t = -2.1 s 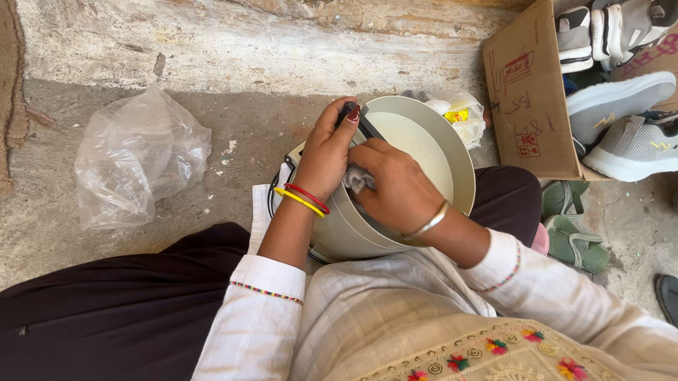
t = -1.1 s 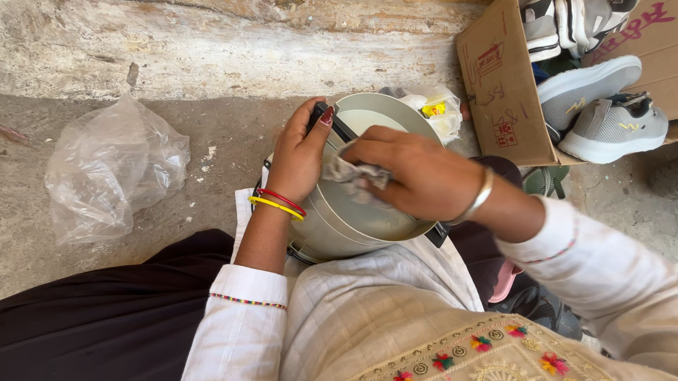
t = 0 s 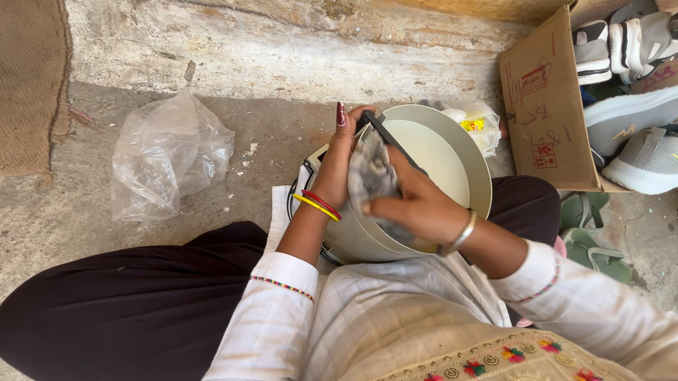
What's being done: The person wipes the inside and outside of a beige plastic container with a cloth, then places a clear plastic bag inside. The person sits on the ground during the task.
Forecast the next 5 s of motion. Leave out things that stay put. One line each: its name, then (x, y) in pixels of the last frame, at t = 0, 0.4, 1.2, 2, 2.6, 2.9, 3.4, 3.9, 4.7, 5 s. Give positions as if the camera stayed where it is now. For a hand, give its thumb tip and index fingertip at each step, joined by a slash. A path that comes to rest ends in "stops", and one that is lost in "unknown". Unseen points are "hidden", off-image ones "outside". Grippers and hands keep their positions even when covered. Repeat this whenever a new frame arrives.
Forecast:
grey wiping cloth: (373, 178) (378, 180) (379, 203) (376, 226) (422, 254) (349, 205) (462, 237) (394, 209) (381, 204) (366, 183)
left hand: (339, 114)/(376, 111) (339, 115)/(376, 113) (364, 131)/(367, 107) (363, 128)/(367, 106) (360, 132)/(362, 110) (358, 133)/(364, 111) (362, 137)/(365, 113) (361, 130)/(365, 111) (363, 130)/(364, 114) (360, 126)/(366, 111)
right hand: (374, 211)/(366, 162) (389, 207)/(365, 149) (373, 224)/(361, 195) (391, 247)/(382, 212) (436, 256)/(416, 236) (352, 228)/(369, 198) (480, 233)/(448, 229) (419, 232)/(390, 231) (401, 211)/(396, 198) (382, 190)/(365, 164)

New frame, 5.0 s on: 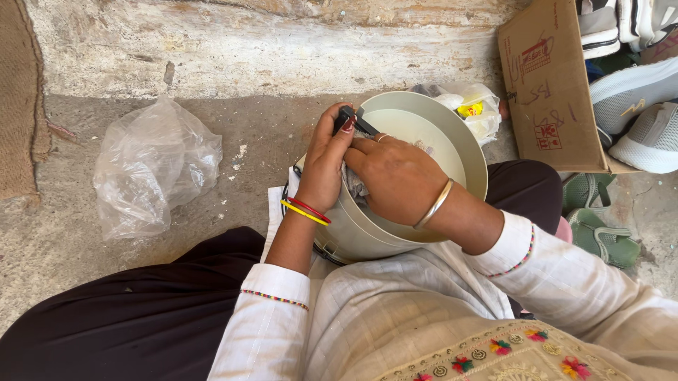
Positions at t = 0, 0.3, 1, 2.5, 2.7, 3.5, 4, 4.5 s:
beige plastic pedal bin: (394, 176) (399, 181) (380, 171) (388, 181) stops
grey wiping cloth: (357, 184) (386, 203) (413, 123) (401, 131) (423, 160) (462, 213) (413, 109) (445, 172)
left hand: (348, 124)/(355, 107) (361, 136)/(359, 113) (326, 119)/(328, 116) (343, 139)/(348, 99) (345, 137)/(350, 100) (346, 136)/(356, 103) (343, 139)/(354, 103) (343, 131)/(355, 101)
right hand: (374, 191)/(355, 165) (414, 215)/(395, 199) (431, 140)/(413, 100) (411, 149)/(396, 131) (426, 170)/(421, 163) (447, 220)/(443, 206) (425, 124)/(411, 108) (446, 178)/(441, 170)

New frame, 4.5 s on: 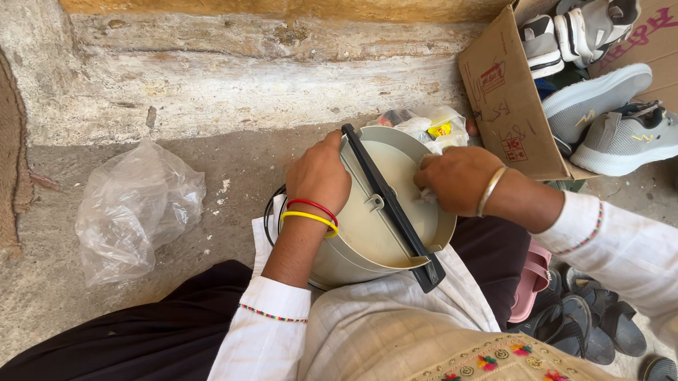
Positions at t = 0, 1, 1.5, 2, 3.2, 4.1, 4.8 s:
grey wiping cloth: (429, 190) (392, 170) (400, 183) (418, 208) (361, 160) (345, 227) (340, 183)
left hand: (328, 162)/(337, 133) (331, 170)/(338, 134) (329, 167)/(338, 135) (329, 169)/(338, 136) (332, 164)/(339, 139) (330, 143)/(337, 138) (323, 134)/(339, 134)
right hand: (431, 197)/(426, 189) (399, 189)/(376, 165) (405, 187)/(389, 177) (439, 218)/(418, 209) (370, 180)/(362, 160) (363, 244)/(349, 236) (343, 194)/(336, 178)

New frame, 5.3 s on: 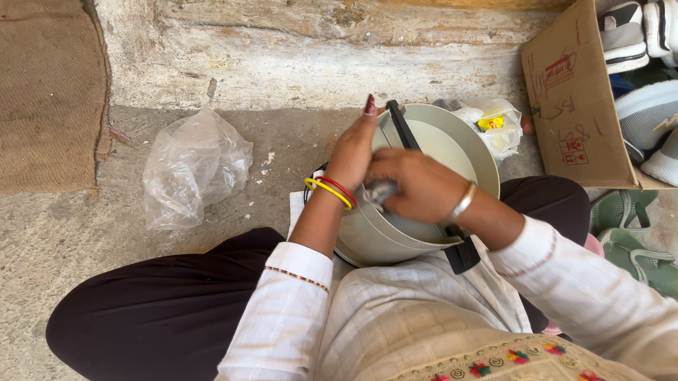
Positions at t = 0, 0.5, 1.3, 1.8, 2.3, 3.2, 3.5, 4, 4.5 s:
grey wiping cloth: (380, 192) (421, 217) (420, 224) (378, 158) (408, 217) (384, 182) (397, 199) (382, 166) (416, 215)
left hand: (368, 106)/(382, 107) (375, 115)/(387, 115) (373, 120)/(387, 118) (366, 117)/(381, 114) stops
right hand: (389, 202)/(371, 188) (450, 234)/(417, 239) (436, 239)/(416, 241) (389, 161)/(366, 146) (426, 223)/(404, 227) (390, 179)/(375, 177) (420, 210)/(393, 211) (392, 165)/(372, 159) (439, 229)/(414, 231)

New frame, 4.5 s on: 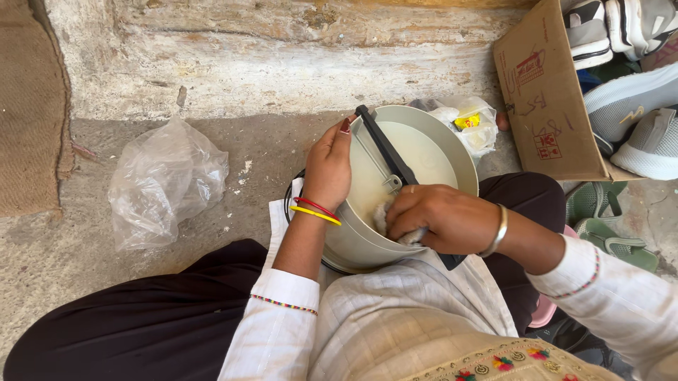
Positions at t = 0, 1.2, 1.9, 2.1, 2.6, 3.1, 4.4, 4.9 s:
grey wiping cloth: (396, 223) (378, 217) (445, 183) (429, 165) (439, 167) (409, 144) (393, 131) (435, 181)
left hand: (345, 125)/(356, 120) (345, 126)/(354, 122) (374, 159)/(365, 114) (373, 162)/(355, 114) (380, 161)/(359, 109) (379, 163)/(362, 107) (373, 157)/(362, 100) (370, 159)/(358, 104)
right hand: (420, 237)/(395, 240) (393, 231)/(373, 231) (467, 223)/(431, 179) (453, 187)/(413, 160) (450, 200)/(433, 166) (418, 157)/(402, 132) (401, 143)/(402, 124) (425, 164)/(435, 151)

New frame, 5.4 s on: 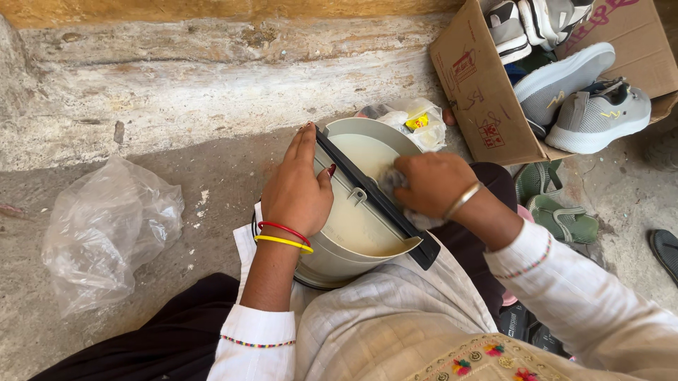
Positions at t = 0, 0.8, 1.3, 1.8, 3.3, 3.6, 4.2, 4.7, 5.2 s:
grey wiping cloth: (403, 193) (401, 203) (342, 148) (401, 203) (397, 190) (355, 152) (391, 179) (398, 182) (347, 146)
right hand: (398, 189)/(403, 175) (407, 214)/(399, 195) (348, 158)/(334, 137) (404, 213)/(401, 195) (406, 206)/(402, 186) (363, 158)/(344, 141) (392, 181)/(382, 163) (392, 179)/(400, 166) (357, 154)/(340, 135)

